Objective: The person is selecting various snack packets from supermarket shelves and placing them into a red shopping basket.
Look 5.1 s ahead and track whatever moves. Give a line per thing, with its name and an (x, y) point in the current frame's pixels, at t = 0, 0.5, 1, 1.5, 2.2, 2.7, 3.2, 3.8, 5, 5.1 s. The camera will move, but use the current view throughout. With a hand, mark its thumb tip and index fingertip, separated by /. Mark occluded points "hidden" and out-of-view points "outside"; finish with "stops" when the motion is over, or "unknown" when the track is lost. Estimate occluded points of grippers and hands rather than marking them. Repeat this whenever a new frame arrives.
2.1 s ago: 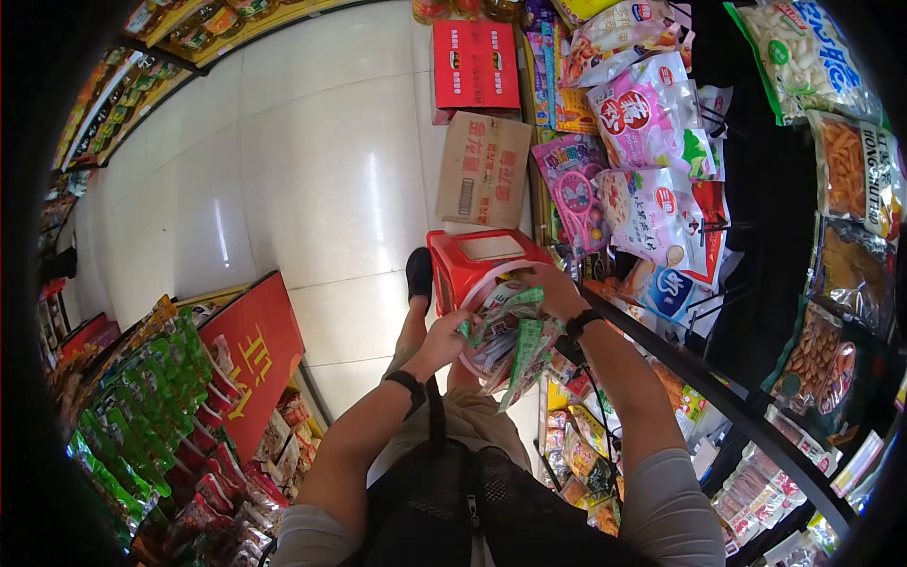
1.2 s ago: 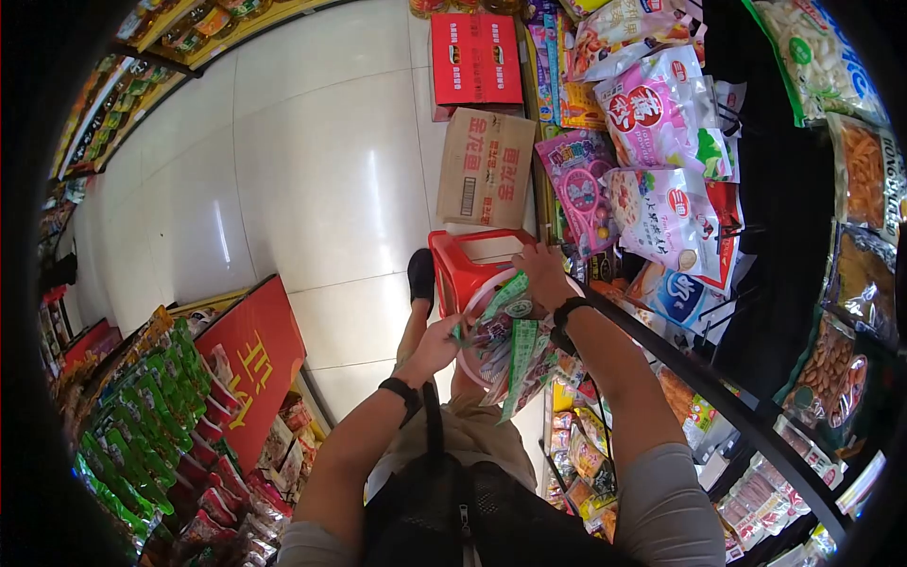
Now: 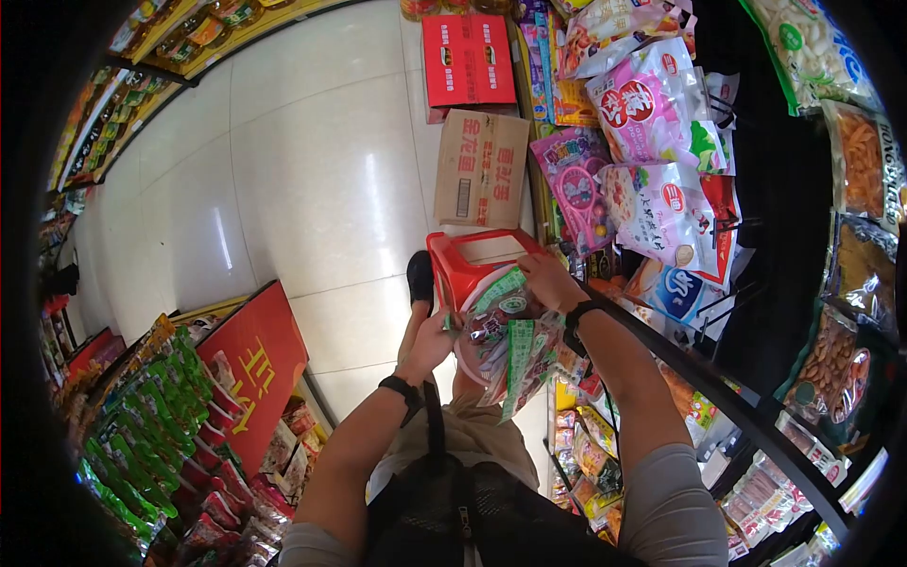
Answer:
yellow beef snack packet: hidden hidden (530, 283) (696, 399) (544, 543) outside outside outside outside outside
left hand: (461, 330)/(458, 327) (462, 337)/(467, 308) (512, 311)/(512, 270) (625, 419)/(641, 371) (519, 553)/(534, 532) outside outside outside outside outside
right hand: (529, 283)/(521, 271) (533, 274)/(525, 266) (569, 293)/(559, 281) (750, 438)/(779, 425) (526, 564)/(539, 550) outside outside outside outside outside

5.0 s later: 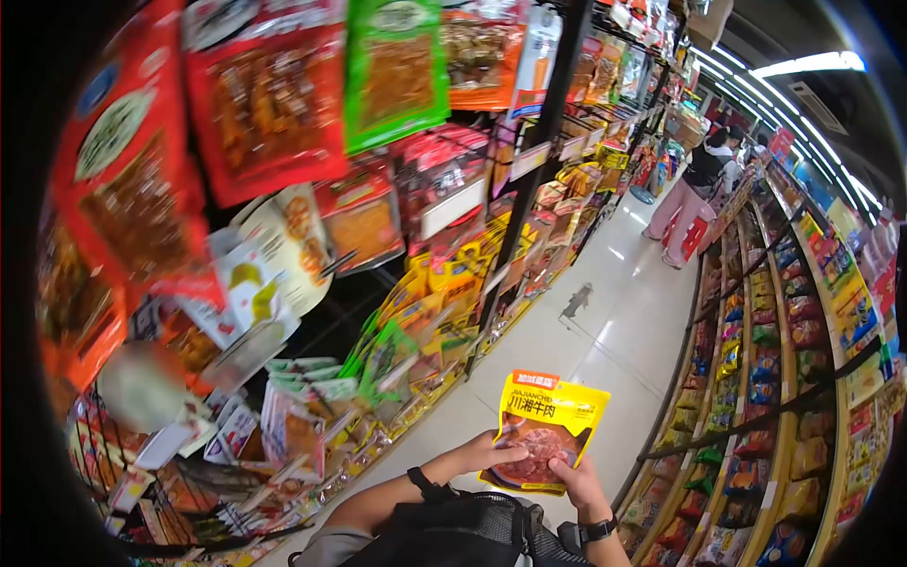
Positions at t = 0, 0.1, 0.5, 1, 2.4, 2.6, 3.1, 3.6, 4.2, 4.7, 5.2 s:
yellow beef snack packet: (543, 434) (567, 411) (636, 321) (656, 260) (680, 149) (681, 129) (675, 96) (671, 87) (649, 77) stops
left hand: (525, 452)/(526, 429) (552, 428)/(551, 411) (635, 332)/(623, 324) (660, 262)/(651, 255) (684, 148)/(676, 143) (686, 126)/(677, 114) (682, 93)/(679, 87) (679, 85)/(676, 78) (658, 77)/(654, 70) (657, 80)/(651, 74) (682, 117)/(680, 114)
right hand: (551, 461)/(549, 444) (575, 435)/(571, 422) (652, 330)/(644, 325) (669, 266)/(662, 264) (690, 151)/(687, 146) (688, 134)/(685, 128) (683, 98)/(682, 92) (681, 88)/(679, 82) (660, 80)/(660, 74) (656, 82)/(655, 76) (676, 110)/(674, 110)

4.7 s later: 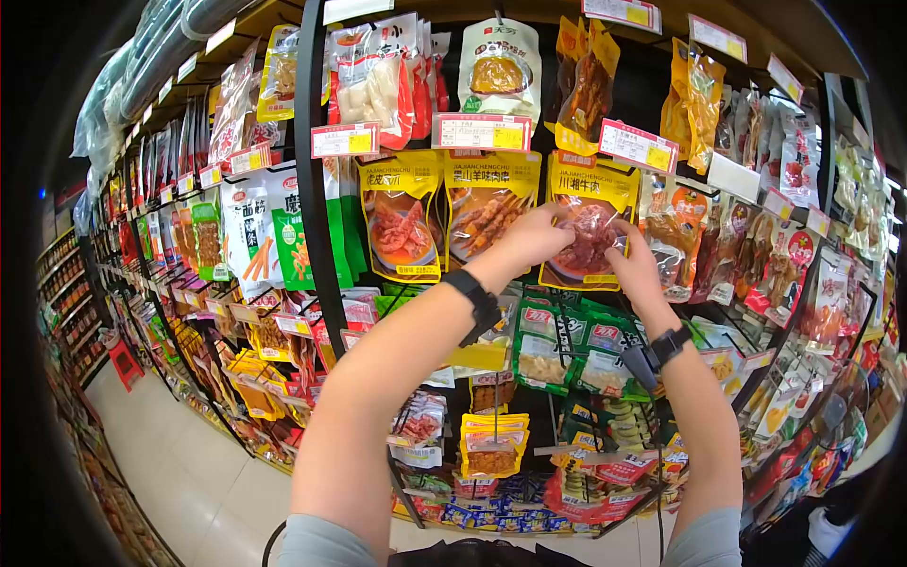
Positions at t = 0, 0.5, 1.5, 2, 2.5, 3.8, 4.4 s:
green skewer snack packet: (208, 237) (208, 237) (208, 237) (208, 237) (208, 237) (208, 236) (228, 235)
left hand: (570, 235)/(561, 215) (477, 430)/(491, 408) (219, 376)/(224, 374) (233, 262)/(234, 249) (225, 259)/(221, 241) (176, 273)/(179, 269) (192, 250)/(195, 250)
right hand: (612, 251)/(620, 225) (590, 392)/(581, 389) (263, 333)/(264, 319) (248, 281)/(259, 258) (270, 257)/(280, 222) (203, 278)/(204, 262) (208, 256)/(225, 236)

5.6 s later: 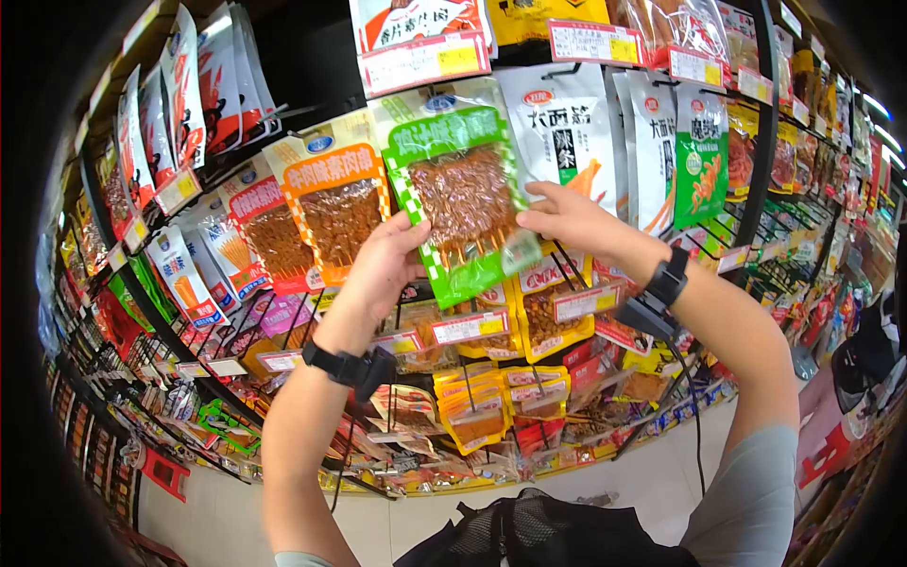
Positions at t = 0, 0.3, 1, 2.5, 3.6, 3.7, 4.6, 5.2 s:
green skewer snack packet: (459, 194) (483, 212) (442, 411) outside (149, 508) (145, 505) (123, 472) (117, 460)
left hand: (428, 221)/(443, 214) (418, 230)/(439, 206) (413, 453)/(421, 437) outside (154, 522)/(155, 518) (148, 517)/(149, 513) (119, 478)/(123, 479) (115, 466)/(116, 462)
right hand: (519, 218)/(527, 192) (555, 208)/(531, 182) (506, 443)/(488, 421) (239, 564)/(239, 563) (148, 504)/(150, 503) (145, 500)/(147, 500) (124, 469)/(126, 469) (116, 459)/(118, 455)

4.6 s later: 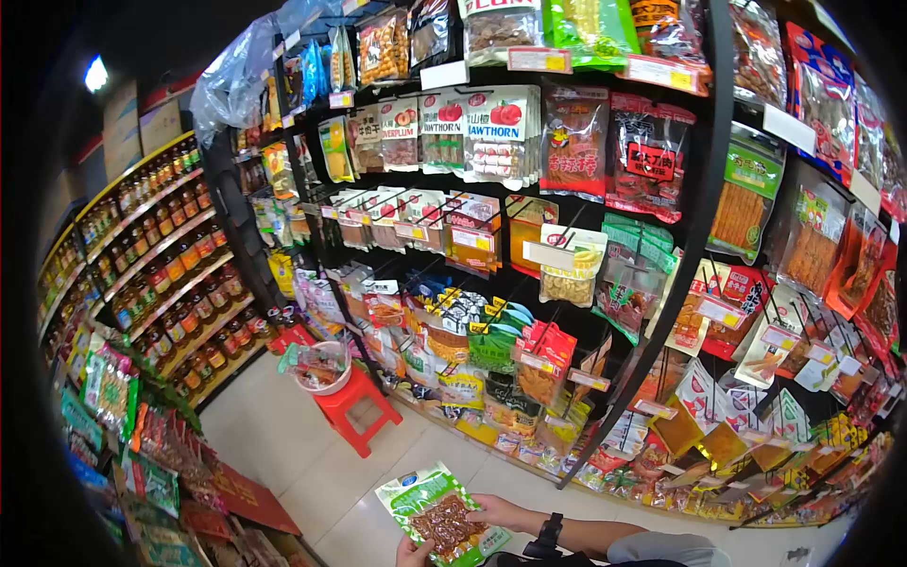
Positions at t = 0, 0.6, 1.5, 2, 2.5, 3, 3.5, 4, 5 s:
green skewer snack packet: (441, 519) (355, 439) (307, 370) (325, 350) stops
clear meat snack packet with green trim: (291, 360) (291, 360) (291, 360) (291, 360) (291, 360) (293, 358) (272, 335) (254, 292) (326, 415)
left hand: (431, 541)/(428, 532) (332, 445)/(337, 433) (295, 368)/(297, 365) (316, 352)/(317, 348) (287, 350)/(286, 347) (287, 365)/(289, 366) (266, 345)/(267, 344) (246, 305)/(242, 296) (320, 396)/(325, 400)
right hand: (465, 517)/(454, 507) (358, 438)/(361, 426) (313, 360)/(314, 358) (325, 351)/(336, 342) (312, 343)/(316, 340) (299, 348)/(300, 344) (279, 325)/(281, 322) (269, 286)/(268, 281) (330, 431)/(331, 436)

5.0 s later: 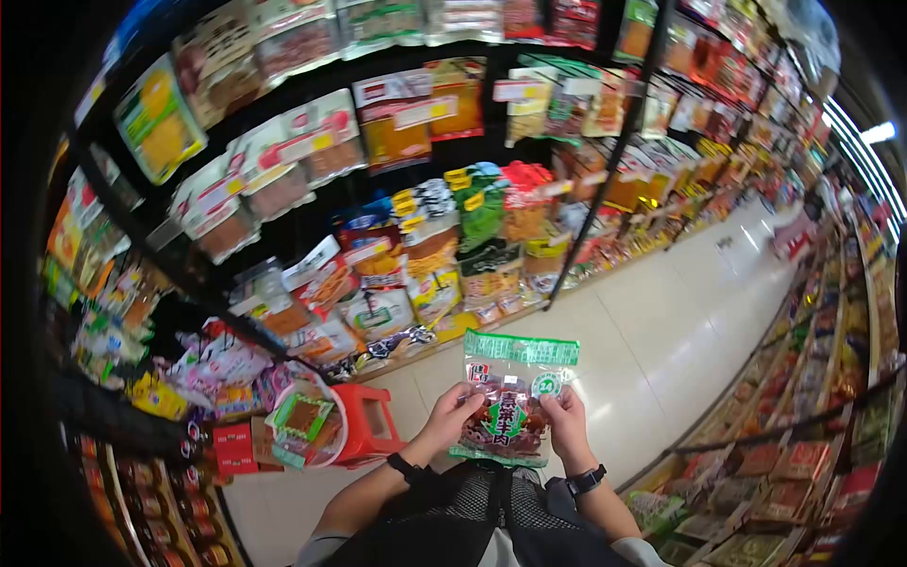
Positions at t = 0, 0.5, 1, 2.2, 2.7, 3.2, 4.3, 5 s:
clear meat snack packet with green trim: (512, 398) (598, 340) (644, 270) (617, 125) (608, 124) (590, 121) (567, 109) (567, 109)
left hand: (480, 398)/(484, 395) (572, 329)/(575, 331) (629, 252)/(626, 242) (604, 119)/(590, 101) (599, 115)/(587, 100) (581, 105)/(572, 90) (568, 155)/(559, 147) (406, 159)/(401, 157)
right hand: (544, 397)/(548, 399) (626, 336)/(625, 337) (667, 273)/(666, 272) (634, 117)/(635, 121) (631, 122)/(628, 123) (613, 114)/(608, 114) (587, 148)/(585, 134) (494, 151)/(490, 151)

